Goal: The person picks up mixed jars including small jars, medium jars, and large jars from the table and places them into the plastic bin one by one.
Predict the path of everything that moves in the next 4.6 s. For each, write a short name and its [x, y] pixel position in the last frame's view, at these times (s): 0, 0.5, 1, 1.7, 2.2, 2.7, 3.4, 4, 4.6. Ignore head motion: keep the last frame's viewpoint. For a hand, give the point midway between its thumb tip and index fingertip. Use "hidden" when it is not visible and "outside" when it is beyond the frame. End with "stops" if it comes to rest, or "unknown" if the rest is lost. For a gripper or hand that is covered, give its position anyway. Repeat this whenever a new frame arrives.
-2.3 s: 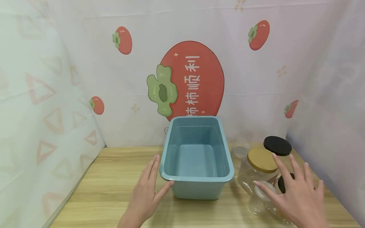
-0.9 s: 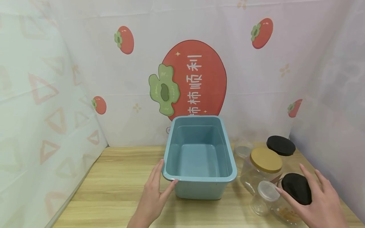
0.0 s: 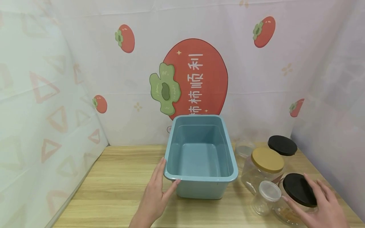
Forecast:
clear jar with black lid and orange label: [294, 199] [294, 200] [294, 200] [296, 199] [299, 199] [304, 198] [309, 195] [313, 190] [313, 183]
right hand: [299, 185] [295, 189] [297, 190] [300, 189] [303, 187] [303, 184] [309, 178] [310, 174] [315, 168]

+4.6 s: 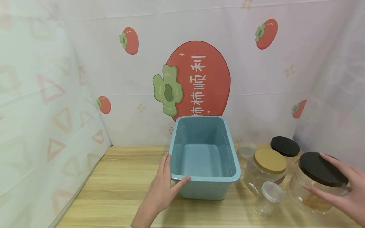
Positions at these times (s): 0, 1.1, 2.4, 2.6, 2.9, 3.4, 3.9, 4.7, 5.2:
clear jar with black lid and orange label: [316, 183] [309, 170] [300, 157] [296, 156] [291, 152] [279, 149] [271, 145] [262, 141] [255, 138]
right hand: [317, 168] [308, 157] [300, 144] [297, 143] [291, 142] [279, 138] [270, 135] [260, 130] [253, 129]

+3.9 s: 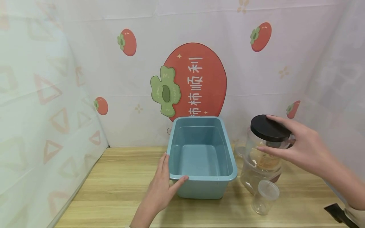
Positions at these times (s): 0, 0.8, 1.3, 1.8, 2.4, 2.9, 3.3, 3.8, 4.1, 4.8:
clear jar with black lid and orange label: [266, 144] [257, 139] [252, 137] [246, 135] [238, 134] [235, 134] [230, 133] [224, 132] [223, 133] [219, 132]
right hand: [265, 134] [255, 129] [249, 128] [243, 126] [233, 124] [229, 124] [224, 124] [218, 123] [216, 122] [213, 121]

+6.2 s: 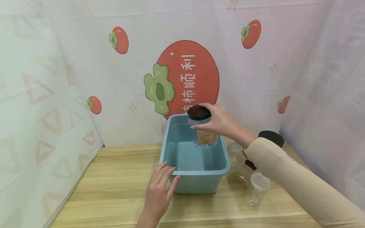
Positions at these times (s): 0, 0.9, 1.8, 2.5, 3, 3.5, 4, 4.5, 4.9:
clear jar with black lid and orange label: [202, 127] [200, 127] [189, 141] stops
right hand: [196, 116] [192, 117] [194, 115] [205, 117] [211, 119] [216, 123] [219, 126] [222, 130] [224, 134]

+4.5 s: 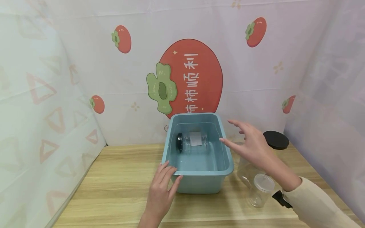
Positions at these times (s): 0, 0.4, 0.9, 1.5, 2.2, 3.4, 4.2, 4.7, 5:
right hand: [226, 131] [228, 134] [230, 141] [234, 146] [236, 152] [243, 163] [249, 168] [253, 171] [256, 173]

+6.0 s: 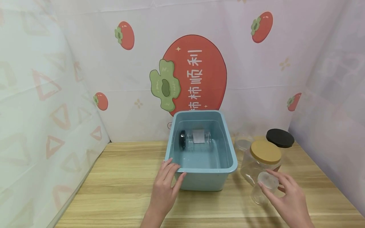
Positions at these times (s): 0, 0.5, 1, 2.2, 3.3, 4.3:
small clear jar with translucent lid: [264, 188] [263, 189] [261, 188] [259, 188] [260, 185] [258, 181]
right hand: [264, 179] [262, 181] [259, 181] [258, 180] [258, 175] [256, 171]

